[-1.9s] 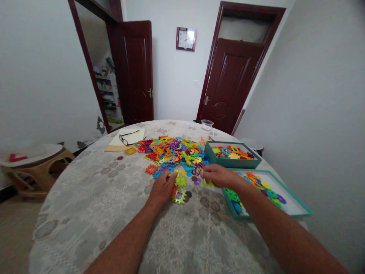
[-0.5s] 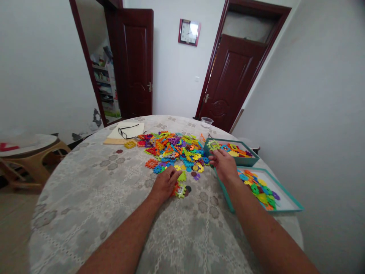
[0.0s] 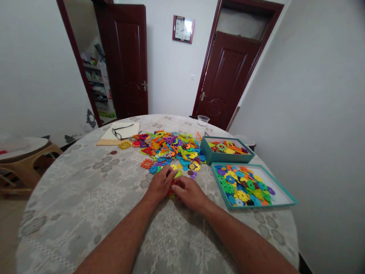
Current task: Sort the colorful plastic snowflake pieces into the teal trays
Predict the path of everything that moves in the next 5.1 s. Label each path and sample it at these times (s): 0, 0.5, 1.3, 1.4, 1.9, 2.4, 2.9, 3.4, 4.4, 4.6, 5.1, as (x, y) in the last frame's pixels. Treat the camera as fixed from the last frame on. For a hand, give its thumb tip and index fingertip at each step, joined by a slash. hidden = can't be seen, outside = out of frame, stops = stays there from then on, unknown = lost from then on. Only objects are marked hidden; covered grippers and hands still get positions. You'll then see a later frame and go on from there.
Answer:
orange gear piece: (173, 188) (184, 183) hidden hidden hidden hidden hidden hidden hidden hidden hidden
bunch of lime green gear pieces: (178, 174) (178, 174) (176, 185) (175, 185) (177, 188) (174, 190) (178, 184) (183, 185) (195, 179) (208, 167) hidden
left hand: (177, 170)/(173, 176) (173, 167)/(172, 176) (160, 168)/(159, 161) (164, 171)/(163, 164) (171, 176)/(171, 171) (170, 175)/(169, 176) (163, 205)/(165, 187) (169, 195)/(172, 181) (181, 179)/(181, 170) (166, 168)/(165, 166) (169, 181)/(169, 176)
right hand: (173, 188)/(172, 187) (187, 180)/(187, 179) (179, 190)/(179, 174) (173, 197)/(176, 175) (179, 198)/(183, 188) (180, 194)/(178, 182) (182, 188)/(184, 174) (180, 195)/(180, 178) (190, 181)/(186, 177) (205, 166)/(202, 163) (223, 151)/(223, 146)

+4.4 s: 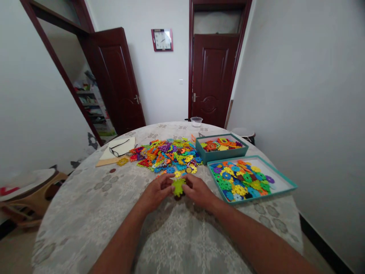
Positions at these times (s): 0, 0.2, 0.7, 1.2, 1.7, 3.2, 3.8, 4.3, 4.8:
bunch of lime green gear pieces: (179, 186) (194, 171) hidden hidden hidden hidden hidden hidden hidden
orange gear piece: hidden (162, 182) (166, 186) (169, 183) (178, 186) hidden hidden hidden hidden
bunch of purple, green and yellow snowflakes: hidden (163, 191) (163, 191) (163, 191) hidden (168, 195) (167, 194) (171, 194) (174, 194)
blue snowflake piece: hidden hidden hidden hidden hidden (161, 202) (154, 204) (165, 201) (171, 203)
left hand: (175, 186)/(176, 177) (161, 178)/(161, 176) (167, 190)/(167, 185) (167, 190)/(172, 177) (162, 177)/(164, 173) (177, 204)/(178, 189) (175, 203)/(175, 192) (171, 204)/(174, 192) (175, 202)/(177, 193)
right hand: (186, 187)/(181, 183) (198, 169)/(196, 166) (215, 150)/(214, 145) (187, 183)/(182, 181) (181, 187)/(177, 180) (183, 192)/(175, 186) (189, 185)/(184, 183) (189, 194)/(188, 188) (185, 199)/(181, 187)

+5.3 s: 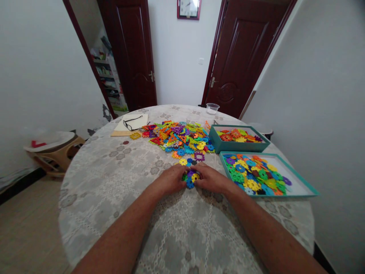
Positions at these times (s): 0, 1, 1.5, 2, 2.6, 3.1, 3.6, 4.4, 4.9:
bunch of purple, green and yellow snowflakes: (190, 177) (192, 176) (192, 175) (199, 164) (256, 160) hidden hidden hidden hidden
blue snowflake piece: (190, 184) (200, 189) (200, 189) (200, 189) (200, 189) (208, 186) (200, 182) (199, 182) (202, 176)
small black snowflake piece: hidden hidden hidden (204, 184) (204, 184) (204, 184) (204, 182) (204, 180) (203, 175)
left hand: (186, 184)/(191, 174) (188, 180)/(197, 167) (192, 175)/(196, 164) (188, 175)/(191, 163) (190, 188)/(195, 175) (198, 194)/(197, 178) (194, 186)/(193, 180) (193, 185)/(193, 181) (192, 188)/(192, 183)
right hand: (197, 182)/(187, 171) (192, 183)/(190, 176) (193, 179)/(193, 178) (205, 169)/(204, 168) (257, 158)/(255, 154) (217, 178)/(212, 173) (203, 187)/(202, 185) (209, 184)/(205, 181) (205, 177)/(208, 179)

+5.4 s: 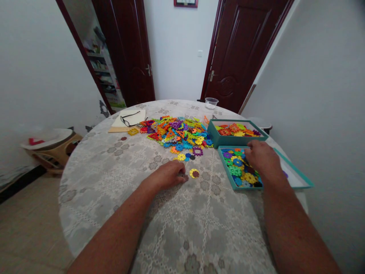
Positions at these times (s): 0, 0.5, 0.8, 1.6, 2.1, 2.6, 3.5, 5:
bunch of small yellow, blue and black snowflakes: (185, 157) (185, 157) (185, 157) (184, 157) (185, 157) (186, 170) stops
left hand: (186, 179)/(184, 177) (183, 180)/(185, 177) (182, 171)/(182, 170) (175, 164)/(181, 159) (178, 167)/(186, 162) (182, 172)/(188, 170) (183, 174)/(184, 169) (179, 174)/(184, 173)
right hand: (246, 150)/(247, 148) (196, 176)/(197, 173) (192, 175)/(189, 171) (244, 150)/(246, 149) (194, 165)/(187, 155) (195, 172)/(190, 169) (194, 176)/(191, 172) (191, 176)/(188, 175)

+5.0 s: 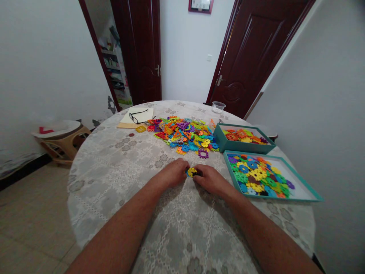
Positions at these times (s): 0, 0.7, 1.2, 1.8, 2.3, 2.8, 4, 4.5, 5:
bunch of small yellow, blue and black snowflakes: (193, 172) (238, 153) hidden hidden hidden hidden hidden hidden hidden
small light blue snowflake piece: hidden (190, 173) (195, 168) (191, 171) (213, 157) hidden hidden hidden hidden
heap of colorful snowflake pieces: (185, 134) (185, 134) (185, 134) (185, 134) (185, 134) (185, 134) hidden (189, 137) (186, 149)
left hand: (184, 174)/(190, 174) (186, 175)/(188, 174) (196, 171)/(192, 171) (190, 164)/(193, 160) (196, 167)/(196, 164) (194, 166)/(195, 166) unknown
right hand: (197, 178)/(194, 177) (240, 158)/(239, 157) (198, 170)/(196, 171) (194, 169)/(191, 165) (216, 157)/(216, 159) (229, 153)/(227, 151) (177, 200)/(181, 193) (181, 199)/(183, 194) (192, 201)/(192, 200)

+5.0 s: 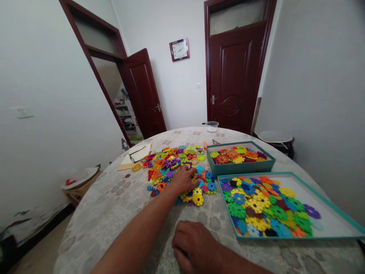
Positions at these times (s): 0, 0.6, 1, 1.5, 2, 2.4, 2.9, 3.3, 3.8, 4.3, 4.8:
heap of colorful snowflake pieces: (180, 181) (172, 200) (173, 193) (173, 199) (172, 204) (172, 205) (170, 205) (167, 212) (173, 220) (173, 222) (169, 224)
left hand: (200, 182)/(196, 172) (194, 192)/(191, 183) (212, 176)/(207, 167) (206, 195)/(209, 189) (208, 208)/(212, 196) (219, 217)/(221, 207) (216, 217)/(216, 210) (185, 221)/(186, 218) (157, 211)/(162, 209) (162, 232)/(167, 216) (166, 246)/(169, 230)
right hand: (178, 256)/(178, 254) (175, 271)/(181, 264) (173, 267)/(182, 260) (174, 269)/(181, 262) outside outside outside (180, 257)/(185, 260) (194, 218)/(191, 216) (193, 217)/(191, 217) (182, 257)/(179, 238)

